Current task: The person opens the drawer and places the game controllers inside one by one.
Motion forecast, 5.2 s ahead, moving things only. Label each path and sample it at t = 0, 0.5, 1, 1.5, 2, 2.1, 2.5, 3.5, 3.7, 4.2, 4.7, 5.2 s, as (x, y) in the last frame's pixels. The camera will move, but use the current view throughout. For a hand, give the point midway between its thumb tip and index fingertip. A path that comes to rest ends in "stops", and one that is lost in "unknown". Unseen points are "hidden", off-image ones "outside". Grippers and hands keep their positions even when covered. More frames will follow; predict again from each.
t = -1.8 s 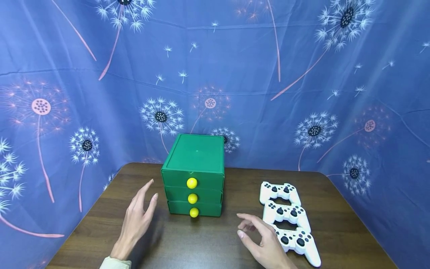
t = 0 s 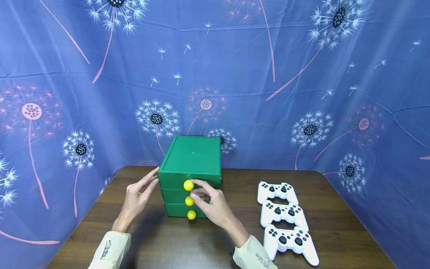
green drawer with yellow knob: (189, 181) (189, 181) (190, 182) (189, 184) (188, 188) (188, 189) (187, 192) (186, 196) (186, 198) (186, 201) (185, 204) (185, 207)
right hand: (194, 190) (188, 187) (188, 188) (187, 190) (186, 195) (186, 196) (186, 199) (184, 205) (184, 207) (184, 211) (183, 216) (183, 220)

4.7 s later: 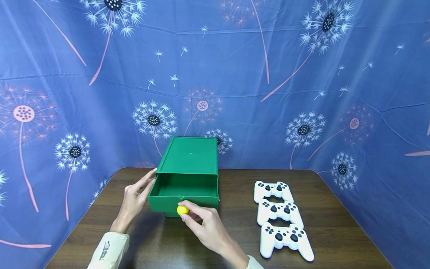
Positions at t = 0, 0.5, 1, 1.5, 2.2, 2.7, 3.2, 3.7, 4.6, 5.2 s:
green drawer with yellow knob: (183, 203) (183, 206) (182, 209) (182, 214) (181, 217) stops
right hand: (181, 214) (181, 218) (181, 222) (180, 226) (180, 229) (179, 233) (179, 233) (183, 234) (224, 243) (246, 230)

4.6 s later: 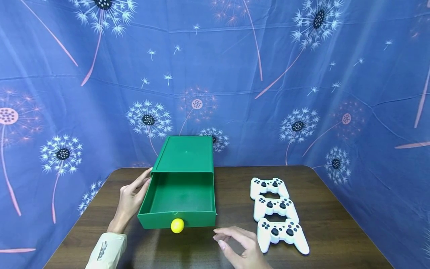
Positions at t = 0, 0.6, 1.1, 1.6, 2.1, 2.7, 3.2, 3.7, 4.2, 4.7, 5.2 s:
right hand: (221, 239) (243, 226) (263, 216) (277, 208) (291, 203) (296, 200) (295, 196) (294, 194) (292, 192) stops

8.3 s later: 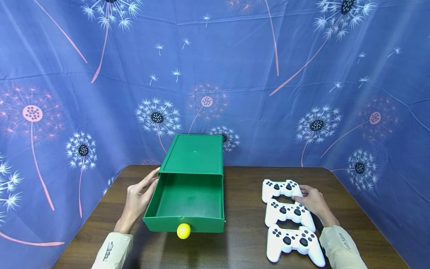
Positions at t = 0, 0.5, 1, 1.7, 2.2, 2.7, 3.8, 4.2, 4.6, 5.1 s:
white game controller: (282, 188) (282, 188) (282, 187) (283, 185) (283, 184) (285, 184) (272, 181) (265, 179) (258, 177) (243, 180)
right hand: (303, 194) (303, 194) (305, 194) (306, 193) (306, 191) (309, 192) (296, 189) (289, 188) (281, 186) (267, 187)

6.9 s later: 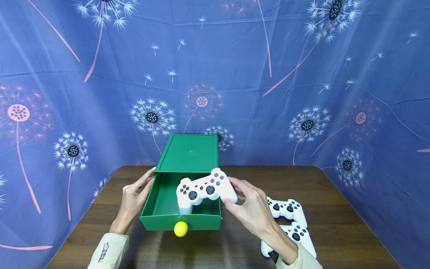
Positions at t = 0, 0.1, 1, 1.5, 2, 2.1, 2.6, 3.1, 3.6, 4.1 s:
white game controller: (202, 188) (202, 188) (196, 191) (191, 192) (190, 192) (189, 192) (187, 193) (187, 195) (186, 200) (186, 200)
right hand: (229, 191) (229, 191) (218, 191) (214, 194) (212, 194) (211, 195) (211, 196) (211, 198) (209, 197) (197, 213)

